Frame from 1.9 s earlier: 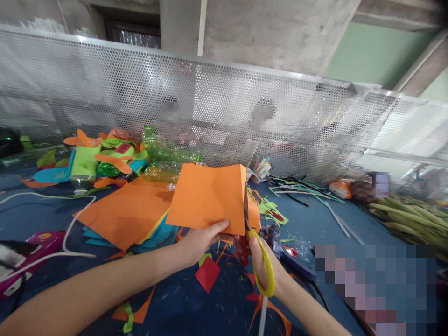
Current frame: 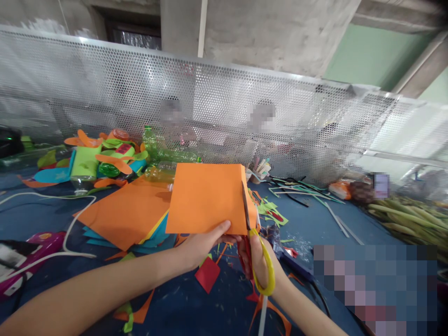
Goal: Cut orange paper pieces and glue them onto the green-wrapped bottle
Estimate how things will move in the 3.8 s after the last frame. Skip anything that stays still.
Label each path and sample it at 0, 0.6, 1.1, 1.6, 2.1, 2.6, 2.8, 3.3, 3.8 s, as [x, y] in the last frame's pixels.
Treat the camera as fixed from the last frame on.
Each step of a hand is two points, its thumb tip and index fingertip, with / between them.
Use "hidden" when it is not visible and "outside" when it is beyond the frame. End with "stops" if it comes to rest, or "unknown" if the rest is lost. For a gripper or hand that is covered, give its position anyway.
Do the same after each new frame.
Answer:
orange paper sheet: [207, 199] [207, 199] [208, 201] [211, 206] stops
left hand: [230, 220]/[235, 223] [231, 221]/[236, 223] [229, 223]/[234, 223] [231, 228]/[236, 228] [233, 230]/[241, 236] [231, 231]/[238, 238] [232, 232]/[239, 236] [231, 230]/[238, 235] [232, 231]/[237, 232]
right hand: [247, 231]/[245, 254] [243, 231]/[244, 253] [248, 234]/[236, 253] unknown

